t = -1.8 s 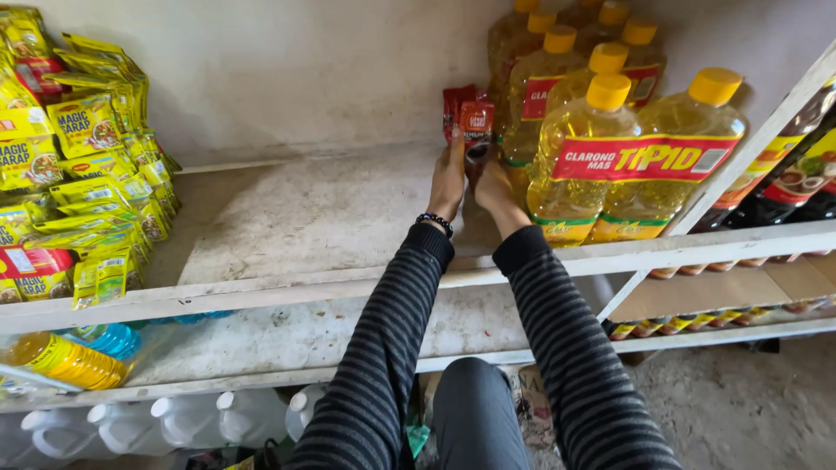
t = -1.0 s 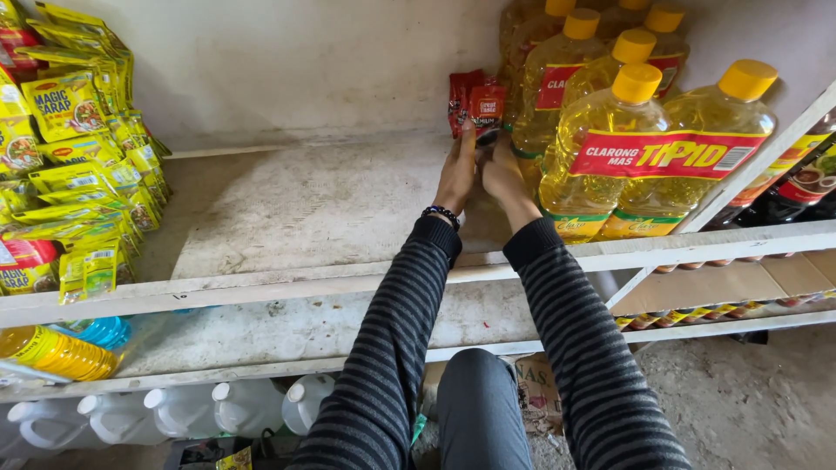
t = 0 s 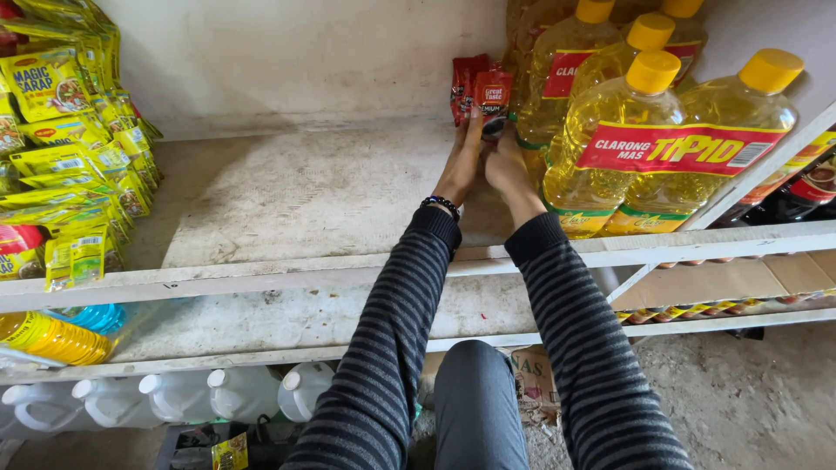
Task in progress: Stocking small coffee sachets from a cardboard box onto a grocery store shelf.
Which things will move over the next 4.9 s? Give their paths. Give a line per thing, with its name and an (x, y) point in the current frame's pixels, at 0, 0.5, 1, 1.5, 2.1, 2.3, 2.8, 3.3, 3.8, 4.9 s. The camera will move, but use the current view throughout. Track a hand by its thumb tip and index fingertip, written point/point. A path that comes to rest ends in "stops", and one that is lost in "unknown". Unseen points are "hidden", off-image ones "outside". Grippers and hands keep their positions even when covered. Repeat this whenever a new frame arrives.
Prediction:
red Great Taste coffee sachet: (492, 102) (497, 102) (476, 122) (476, 122) hidden hidden hidden hidden hidden hidden
left hand: (472, 110)/(466, 115) (464, 111)/(466, 119) (381, 191)/(370, 163) outside outside outside outside outside outside outside
right hand: (489, 142)/(501, 120) (489, 149)/(502, 123) (442, 171)/(442, 153) (316, 406)/(315, 409) outside outside outside outside outside outside

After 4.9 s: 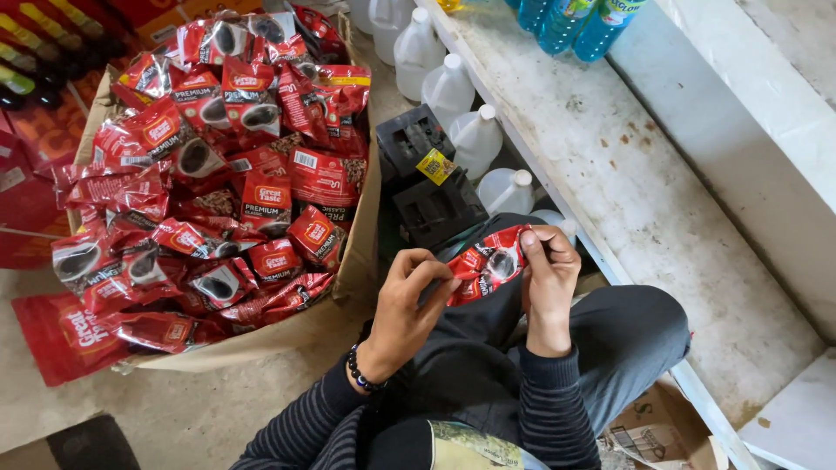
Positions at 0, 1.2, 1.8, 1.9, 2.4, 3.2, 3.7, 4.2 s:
red Great Taste coffee sachet: (487, 265) (499, 276) (503, 289) (503, 277) (478, 240) (504, 263) (518, 274) (522, 280)
left hand: (454, 284)/(447, 274) (460, 290)/(453, 283) (490, 302)/(481, 259) (482, 287)/(481, 258) (464, 250)/(455, 224) (487, 270)/(477, 241) (492, 268)/(484, 237) (485, 261)/(486, 239)
right hand: (527, 235)/(526, 233) (535, 239)/(536, 235) (521, 241)/(517, 232) (541, 239)/(532, 225) (490, 264)/(496, 251) (512, 258)/(506, 261) (527, 257)/(503, 246) (522, 260)/(503, 246)

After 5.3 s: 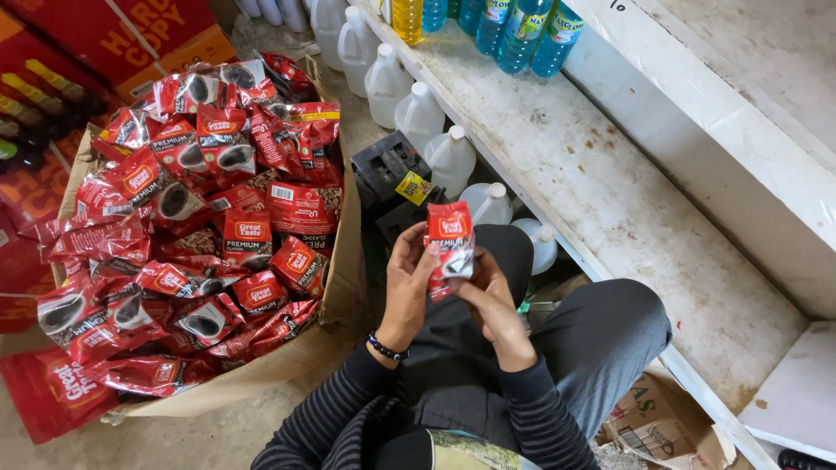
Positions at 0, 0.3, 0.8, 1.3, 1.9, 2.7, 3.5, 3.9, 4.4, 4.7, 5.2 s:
red Great Taste coffee sachet: (449, 245) (456, 259) (473, 271) (492, 269) (594, 269) (715, 314) outside outside outside outside outside
left hand: (436, 248)/(429, 224) (439, 252)/(442, 232) (464, 261)/(467, 252) (486, 257)/(490, 253) (590, 257)/(590, 241) (694, 325)/(707, 279) (792, 340)/(825, 314) outside outside outside outside
right hand: (462, 275)/(466, 248) (494, 255)/(480, 243) (489, 260)/(480, 257) (513, 255)/(498, 258) (605, 300)/(617, 292) (715, 348)/(720, 337) outside outside outside outside outside

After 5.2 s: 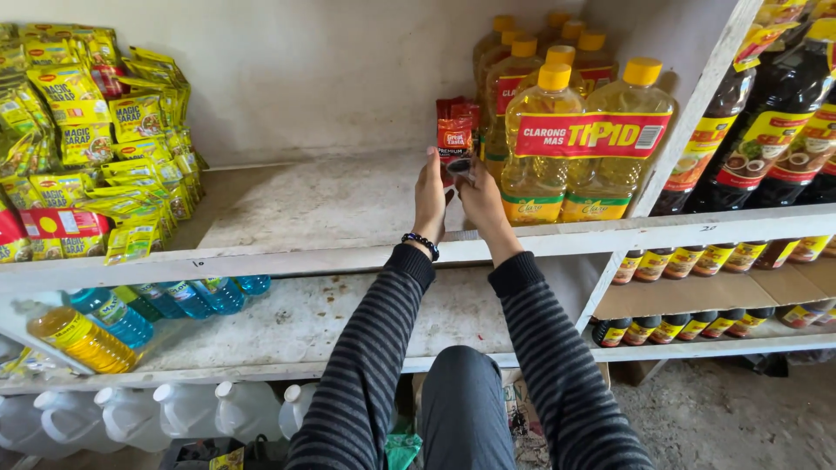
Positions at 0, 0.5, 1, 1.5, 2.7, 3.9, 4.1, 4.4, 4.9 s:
red Great Taste coffee sachet: (455, 148) (454, 130) (460, 133) (464, 138) (467, 139) (448, 157) (448, 157) hidden hidden
left hand: (430, 149)/(442, 153) (427, 129)/(439, 139) (435, 125)/(446, 143) (443, 130)/(444, 143) (439, 131)/(443, 139) (335, 419)/(327, 396) outside/(281, 457) outside outside
right hand: (459, 179)/(459, 153) (454, 166)/(459, 142) (464, 178)/(472, 143) (463, 175)/(482, 149) (481, 188)/(480, 169) (358, 344)/(359, 330) (295, 384)/(294, 367) outside outside

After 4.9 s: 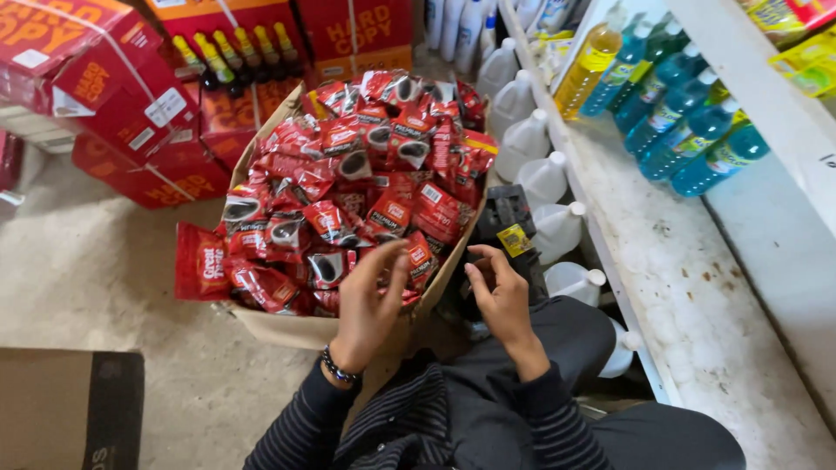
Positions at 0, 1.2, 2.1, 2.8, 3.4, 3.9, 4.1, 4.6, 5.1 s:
red Great Taste coffee sachet: (418, 258) (435, 242) (695, 360) (668, 380) (668, 360) (672, 374) (674, 375) (723, 406) (717, 408)
left hand: (405, 261)/(405, 244) (427, 260)/(406, 228) (706, 355)/(694, 337) (693, 359)/(685, 367) (686, 345)/(678, 344) (689, 365)/(675, 358) (694, 367)/(681, 362) (737, 391)/(714, 372) (736, 392)/(709, 388)
right hand: (469, 265)/(472, 248) (452, 243)/(455, 241) (711, 386)/(706, 385) (693, 396)/(696, 386) (707, 390)/(693, 387) (707, 386)/(694, 387) (707, 388)/(693, 389) (771, 427)/(752, 404) (774, 437)/(757, 414)

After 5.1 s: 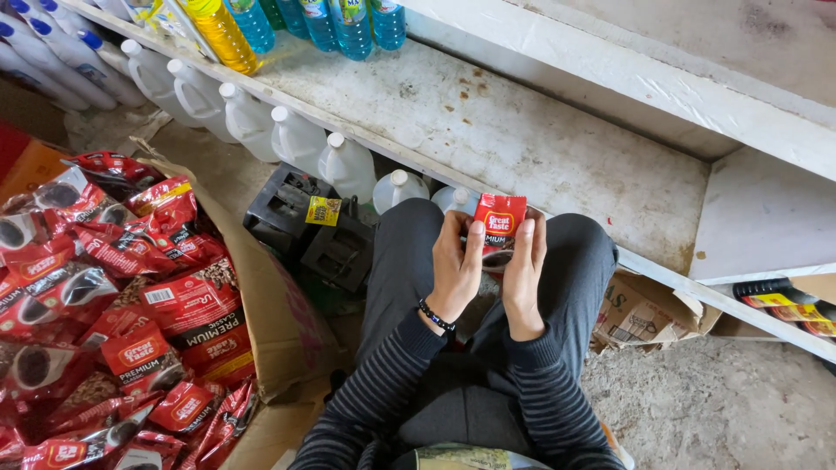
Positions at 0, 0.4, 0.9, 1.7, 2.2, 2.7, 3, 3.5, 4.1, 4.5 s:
red Great Taste coffee sachet: (496, 228) (499, 231) (498, 231) (500, 230) (606, 185) outside outside outside outside outside
left hand: (479, 222)/(472, 228) (480, 226)/(470, 224) (477, 224)/(480, 213) (475, 223)/(487, 223) (584, 197)/(566, 167) (800, 117)/(825, 56) outside outside outside outside
right hand: (530, 219)/(514, 210) (531, 220)/(511, 213) (531, 221)/(514, 213) (535, 221)/(523, 213) (619, 210)/(626, 199) outside outside (830, 50)/outside (821, 16)/outside (819, 14)/outside

